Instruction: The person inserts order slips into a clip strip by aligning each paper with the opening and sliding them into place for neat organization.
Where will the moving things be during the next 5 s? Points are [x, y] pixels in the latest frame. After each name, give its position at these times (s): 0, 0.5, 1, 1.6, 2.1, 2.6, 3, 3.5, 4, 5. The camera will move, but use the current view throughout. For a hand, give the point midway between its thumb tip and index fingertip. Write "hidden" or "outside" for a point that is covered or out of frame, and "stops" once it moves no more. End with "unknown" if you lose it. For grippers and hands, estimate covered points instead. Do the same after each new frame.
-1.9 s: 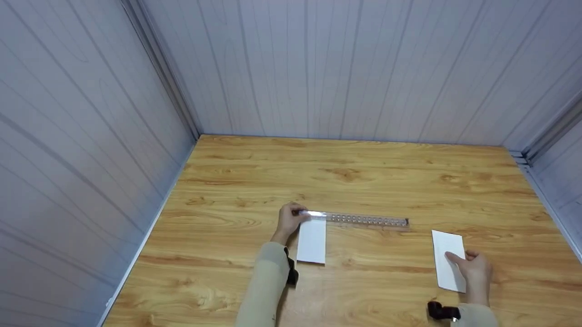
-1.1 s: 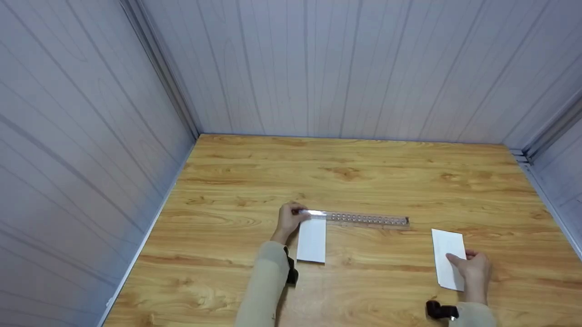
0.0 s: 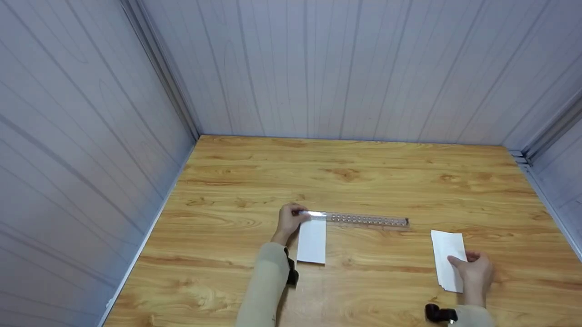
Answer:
white paper order slip: [449, 261] [449, 261] [450, 261] [450, 262] [450, 262] [444, 260] [438, 257] [432, 255] [427, 251] [418, 247]
right hand: [456, 255] [456, 255] [457, 254] [463, 253] [463, 253] [457, 250] [450, 247] [443, 244] [438, 241] [427, 236]

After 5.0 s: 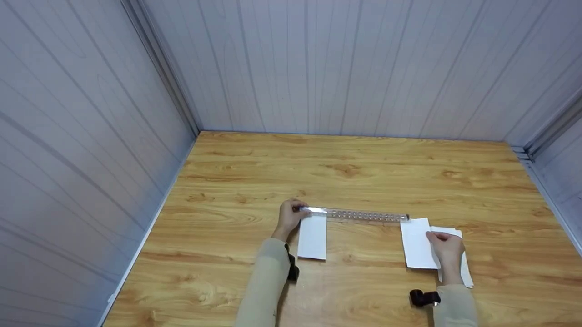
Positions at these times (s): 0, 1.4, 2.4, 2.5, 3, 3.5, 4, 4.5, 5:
white paper order slip: [418, 243] [409, 240] [402, 240] [402, 240] [398, 240] [397, 240] [395, 239] stops
right hand: [428, 233] [417, 230] [410, 230] [410, 230] [406, 229] [404, 230] [402, 229] stops

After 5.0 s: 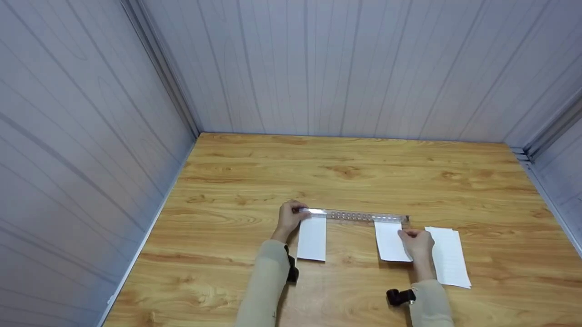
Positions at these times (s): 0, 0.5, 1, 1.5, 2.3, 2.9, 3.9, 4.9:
white paper order slip: [391, 239] [388, 239] [385, 238] [383, 238] [378, 237] [375, 237] [368, 235] [363, 234]
right hand: [398, 230] [396, 229] [392, 228] [390, 228] [385, 227] [382, 228] [374, 226] [368, 227]

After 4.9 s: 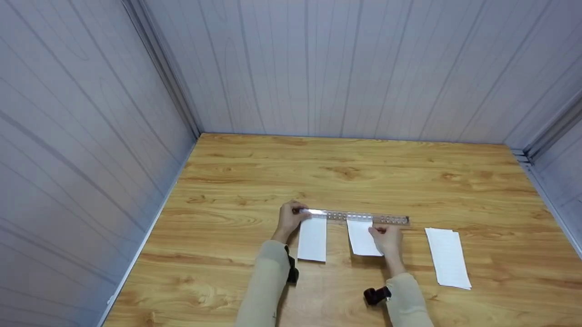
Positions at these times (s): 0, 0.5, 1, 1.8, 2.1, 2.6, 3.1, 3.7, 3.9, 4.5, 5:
white paper order slip: [363, 235] [361, 235] [357, 235] [353, 235] [351, 235] [349, 234] [347, 234] stops
right hand: [368, 228] [366, 227] [362, 227] [357, 226] [356, 227] [354, 227] [352, 226] stops

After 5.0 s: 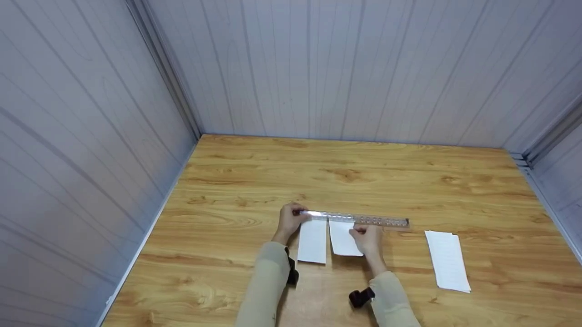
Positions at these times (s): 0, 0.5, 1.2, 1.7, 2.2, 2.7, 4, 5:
right hand: [348, 228] [348, 228] [348, 228] [348, 228] [347, 228] [351, 229] [389, 240] [434, 239]

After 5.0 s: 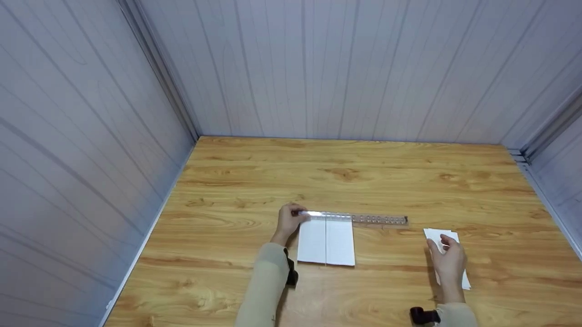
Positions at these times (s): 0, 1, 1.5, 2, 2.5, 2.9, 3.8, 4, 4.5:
white paper order slip: [446, 258] [444, 257] [443, 258] [443, 258] [448, 257] [444, 257] [430, 253] [427, 252] [422, 252]
right hand: [432, 236] [443, 244] [443, 247] [444, 247] [450, 246] [455, 243] [438, 239] [434, 237] [427, 237]

